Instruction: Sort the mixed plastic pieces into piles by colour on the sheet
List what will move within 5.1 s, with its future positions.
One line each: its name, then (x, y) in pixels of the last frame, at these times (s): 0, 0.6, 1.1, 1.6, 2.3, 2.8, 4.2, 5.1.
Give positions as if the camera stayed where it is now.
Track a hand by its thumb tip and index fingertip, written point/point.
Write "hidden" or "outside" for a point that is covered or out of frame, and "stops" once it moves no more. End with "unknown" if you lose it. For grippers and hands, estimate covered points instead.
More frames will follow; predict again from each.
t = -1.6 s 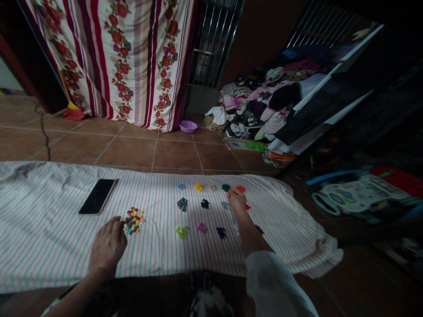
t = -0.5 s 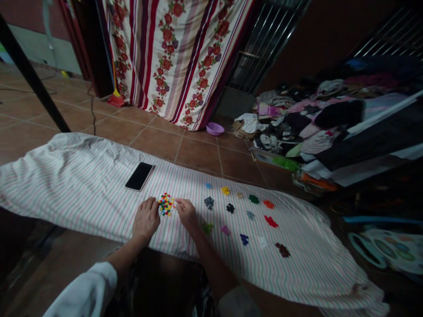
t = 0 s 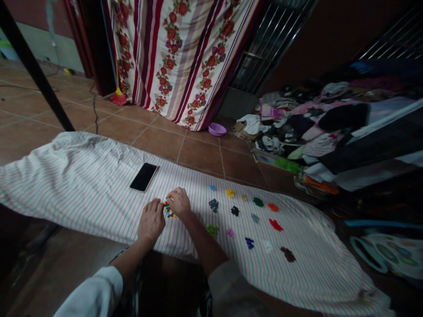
small dark green plastic piece: hidden hidden hidden (180, 198) (203, 197) (253, 200) (263, 202) hidden
right hand: (169, 198)/(167, 198) (169, 197)/(167, 197) (177, 194)/(175, 194) (181, 200)/(179, 199) (205, 199)/(202, 195) (257, 204)/(255, 200) (267, 204)/(262, 200) (180, 210)/(174, 206)

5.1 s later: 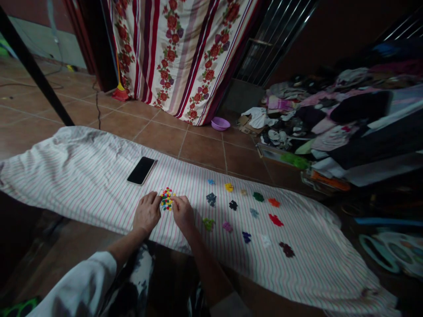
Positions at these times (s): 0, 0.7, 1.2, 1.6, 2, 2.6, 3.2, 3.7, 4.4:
right hand: (176, 203)/(170, 199) (176, 200)/(172, 194) (177, 195)/(171, 188) (172, 197)/(164, 187) (173, 196)/(167, 189) (171, 194)/(166, 192) (170, 195)/(165, 192) (178, 195)/(173, 192) (171, 210)/(170, 209)

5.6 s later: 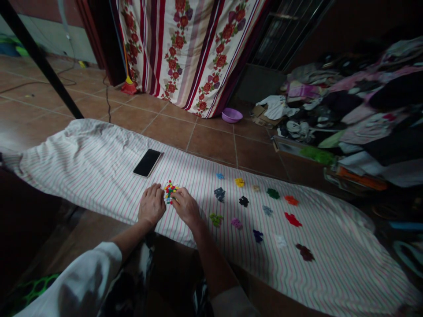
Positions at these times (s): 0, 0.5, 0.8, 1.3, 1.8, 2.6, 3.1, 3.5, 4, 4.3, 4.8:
small light blue plastic piece: hidden hidden hidden hidden hidden hidden hidden hidden (187, 191) (211, 177) (222, 172)
right hand: (173, 199)/(169, 197) (178, 196)/(173, 192) (178, 196)/(173, 192) (169, 201)/(167, 198) (174, 198)/(170, 198) (170, 199)/(168, 199) (173, 198)/(171, 193) (178, 198)/(174, 193) (190, 192)/(185, 188) (210, 182)/(208, 176) (226, 173)/(220, 170)

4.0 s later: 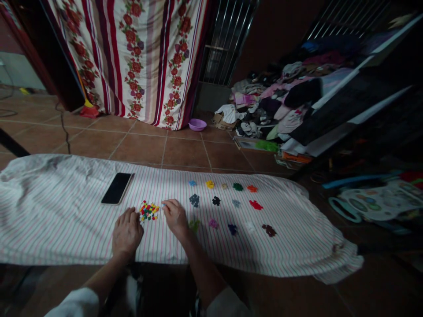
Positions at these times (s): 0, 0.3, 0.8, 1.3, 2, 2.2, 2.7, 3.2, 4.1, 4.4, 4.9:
small light blue plastic piece: (163, 205) (182, 186) (193, 179) (192, 180) hidden hidden hidden hidden hidden hidden hidden
right hand: (165, 206)/(160, 203) (183, 190)/(180, 186) (196, 179)/(191, 177) (194, 181)/(189, 179) (169, 199)/(164, 195) (160, 212)/(154, 208) (155, 213)/(150, 209) (148, 214)/(144, 211) (148, 216)/(145, 214) (147, 216)/(145, 216) (145, 216)/(144, 219)

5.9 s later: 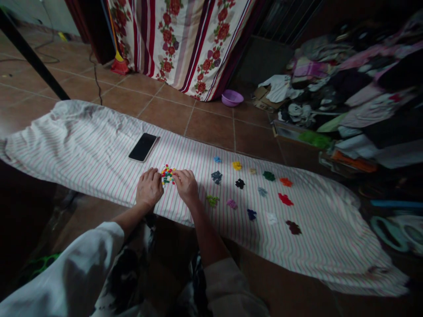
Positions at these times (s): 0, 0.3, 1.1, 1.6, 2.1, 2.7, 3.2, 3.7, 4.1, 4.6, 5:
small red plastic piece: hidden (175, 174) (205, 173) (270, 189) (293, 205) (294, 202) (292, 201) hidden hidden hidden hidden
right hand: (173, 176)/(171, 174) (177, 176)/(174, 175) (208, 175)/(205, 173) (271, 192)/(267, 187) (297, 208)/(293, 204) (301, 205)/(294, 201) (293, 204)/(289, 198) (292, 195)/(290, 188) (193, 180)/(188, 175) (171, 182)/(166, 179) (168, 182)/(165, 181)

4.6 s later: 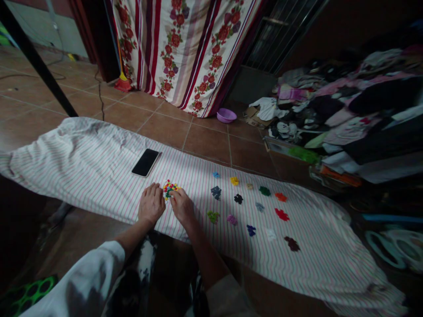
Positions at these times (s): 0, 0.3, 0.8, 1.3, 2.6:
small green plastic piece: hidden hidden hidden (189, 190) (273, 199)
right hand: (172, 198)/(168, 194) (170, 198)/(167, 196) (171, 199)/(168, 196) (191, 191)/(188, 188) (273, 195)/(276, 195)

